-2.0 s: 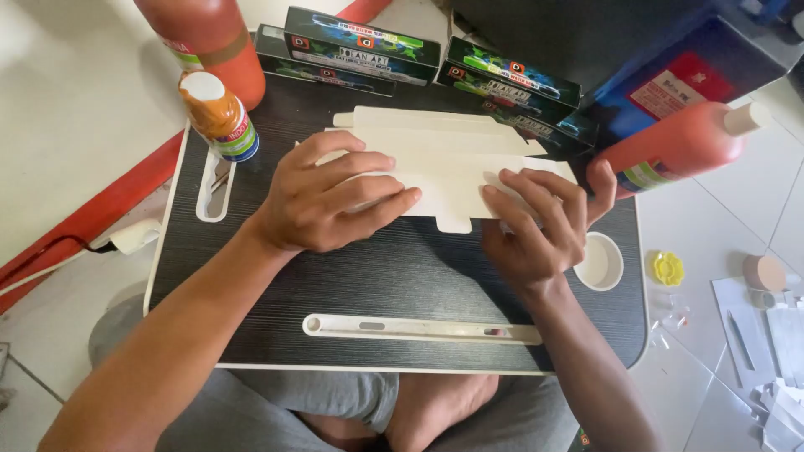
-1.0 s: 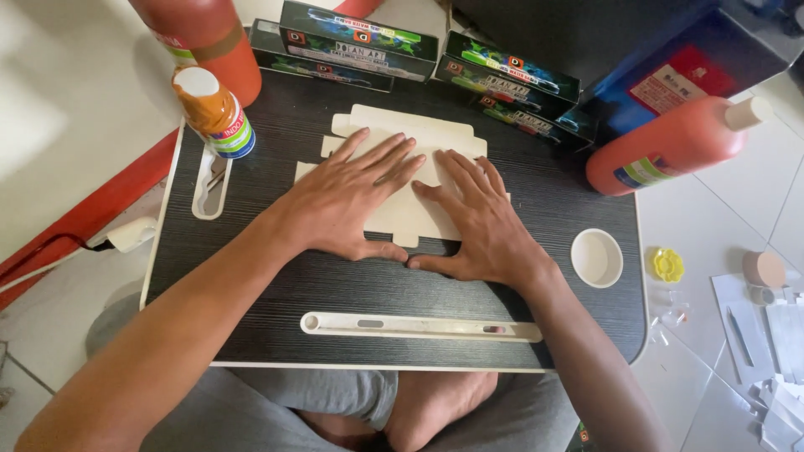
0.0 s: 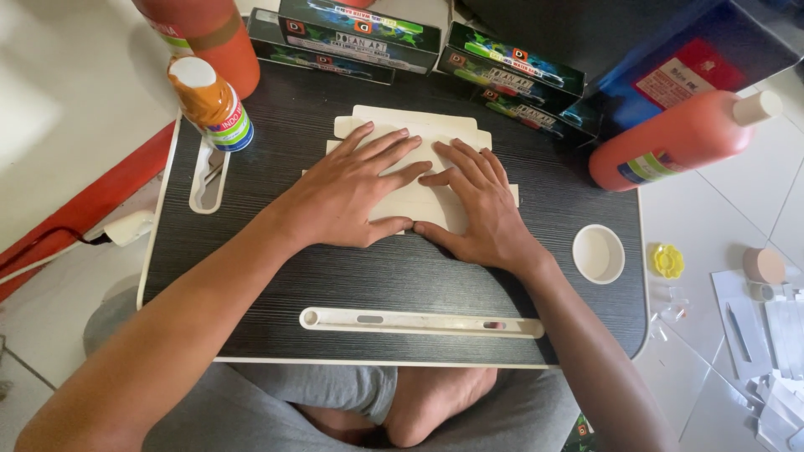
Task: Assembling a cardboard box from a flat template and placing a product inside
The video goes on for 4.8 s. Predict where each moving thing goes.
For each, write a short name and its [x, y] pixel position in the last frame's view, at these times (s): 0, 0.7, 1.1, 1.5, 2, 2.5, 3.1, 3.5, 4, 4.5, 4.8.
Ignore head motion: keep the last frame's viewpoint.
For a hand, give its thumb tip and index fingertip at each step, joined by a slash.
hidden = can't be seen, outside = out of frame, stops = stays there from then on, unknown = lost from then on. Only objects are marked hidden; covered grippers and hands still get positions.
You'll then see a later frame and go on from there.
flat white cardboard box template: [413, 175] [412, 174] [412, 174] [412, 185] [404, 211] [407, 216] [393, 217] [388, 217] [382, 220] [379, 217] [376, 217]
left hand: [410, 225]/[422, 169] [404, 225]/[422, 164] [400, 203]/[421, 167] [409, 219]/[419, 167] [396, 273]/[398, 199] [398, 291]/[424, 198] [410, 282]/[420, 177] [401, 277]/[405, 182] [392, 239]/[410, 164] [393, 265]/[413, 164] [403, 260]/[411, 165]
right hand: [413, 228]/[422, 181] [413, 230]/[425, 188] [422, 221]/[424, 190] [418, 253]/[413, 187] [436, 275]/[415, 220] [436, 243]/[420, 218] [425, 333]/[396, 214] [439, 324]/[395, 230] [434, 310]/[398, 233] [450, 305]/[406, 252] [439, 288]/[407, 253]

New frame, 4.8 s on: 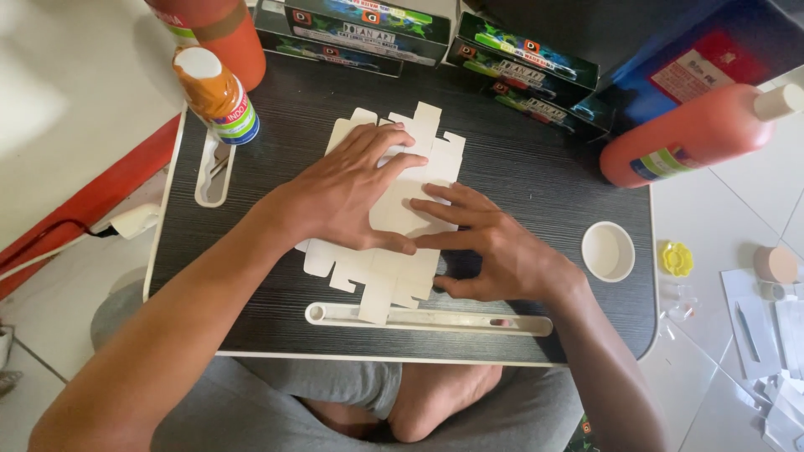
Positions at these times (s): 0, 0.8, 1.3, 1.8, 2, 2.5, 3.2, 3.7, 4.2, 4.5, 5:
left hand: [410, 255]/[419, 158] [405, 268]/[415, 147] [402, 288]/[430, 159] [393, 291]/[429, 166] [394, 291]/[429, 165] [385, 287]/[433, 168] [407, 259]/[427, 166] stops
right hand: [446, 283]/[414, 247] [442, 285]/[427, 259] [446, 294]/[422, 250] [439, 295]/[414, 262] [449, 289]/[426, 276] [436, 288]/[431, 278] [426, 266]/[418, 220] [435, 269]/[429, 227] [431, 266]/[428, 230] [435, 267]/[440, 232] [437, 268]/[445, 235]

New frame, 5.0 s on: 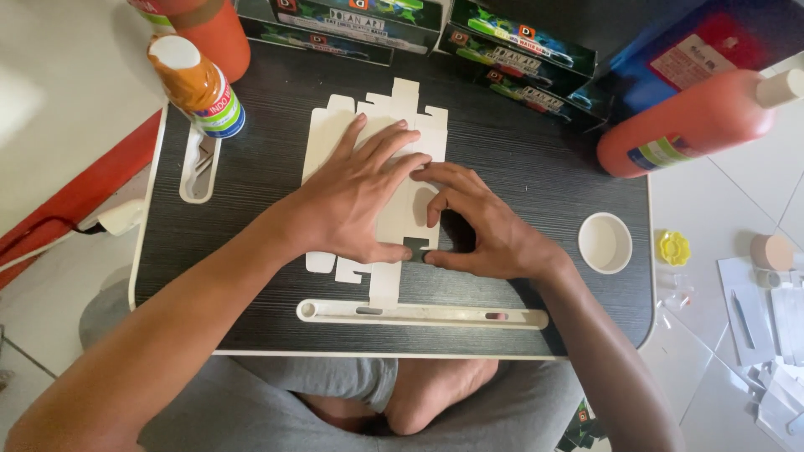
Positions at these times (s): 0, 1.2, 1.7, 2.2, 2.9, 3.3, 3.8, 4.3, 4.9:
left hand: [400, 256]/[419, 159] [409, 259]/[413, 134] [409, 262]/[419, 138] stops
right hand: [432, 263]/[440, 230] [421, 259]/[416, 202] [416, 264]/[414, 209] [418, 259]/[413, 211] [421, 260]/[412, 214] stops

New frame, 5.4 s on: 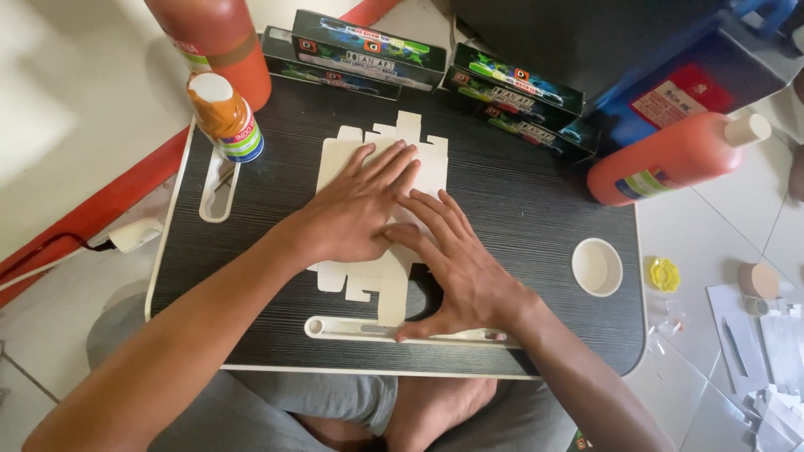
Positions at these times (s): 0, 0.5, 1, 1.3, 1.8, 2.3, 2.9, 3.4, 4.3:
left hand: [388, 232]/[419, 158] [395, 211]/[423, 154] [397, 204]/[425, 158] [399, 204]/[425, 161] [422, 251]/[432, 187] [401, 278]/[434, 188] [401, 272]/[426, 177] [408, 269]/[425, 175] [392, 267]/[424, 178]
right hand: [394, 348]/[385, 234] [389, 333]/[396, 289] [389, 340]/[395, 301] [392, 314]/[399, 305] [415, 258]/[414, 249] [427, 258]/[413, 237] [409, 311]/[406, 219] [400, 277]/[408, 197] [406, 266]/[409, 202]

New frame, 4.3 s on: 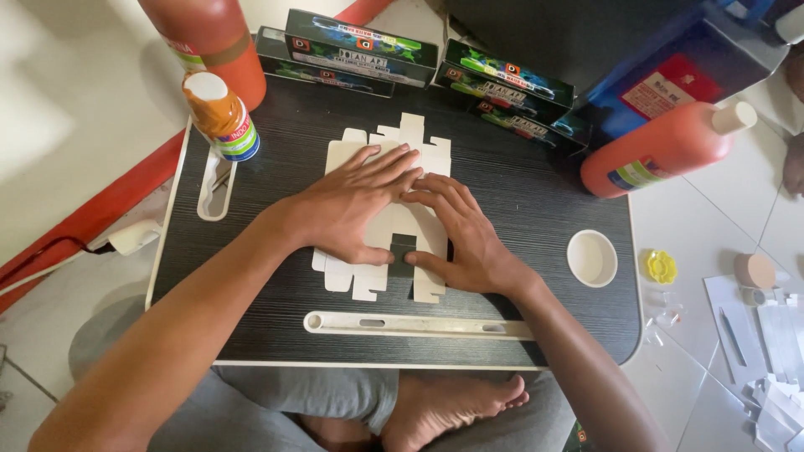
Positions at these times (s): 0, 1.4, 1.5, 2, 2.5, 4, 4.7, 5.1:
left hand: [387, 262]/[417, 173] [389, 262]/[420, 175] [390, 263]/[422, 175] [388, 263]/[419, 171] [388, 263]/[418, 173] [392, 262]/[421, 162] [398, 262]/[414, 157] [396, 260]/[415, 156]
right hand: [401, 260]/[403, 197] [397, 275]/[402, 197] [396, 274]/[401, 195] [399, 264]/[403, 195] [397, 266]/[405, 199] [393, 271]/[399, 193] [409, 267]/[400, 194] [401, 268]/[401, 194]

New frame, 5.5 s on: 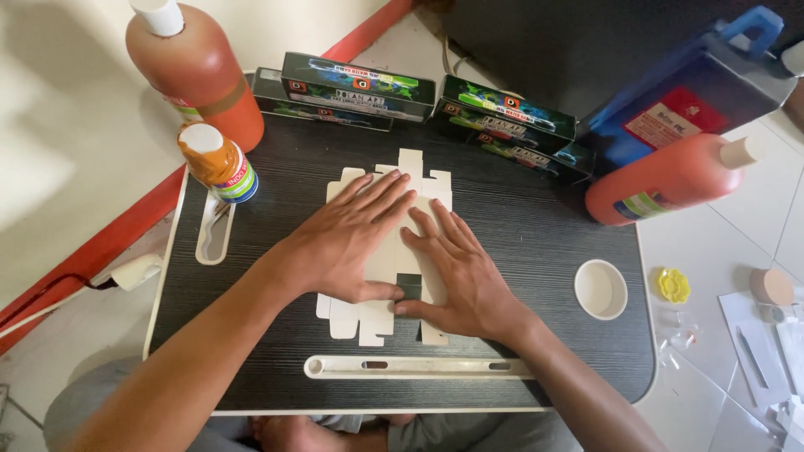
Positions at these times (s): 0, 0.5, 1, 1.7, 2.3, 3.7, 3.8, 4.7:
right hand: [391, 314]/[402, 229] [387, 321]/[399, 230] [391, 329]/[399, 229] [395, 290]/[403, 234] [399, 284]/[402, 235] [405, 294]/[402, 238] [418, 290]/[406, 242] [405, 316]/[403, 240]

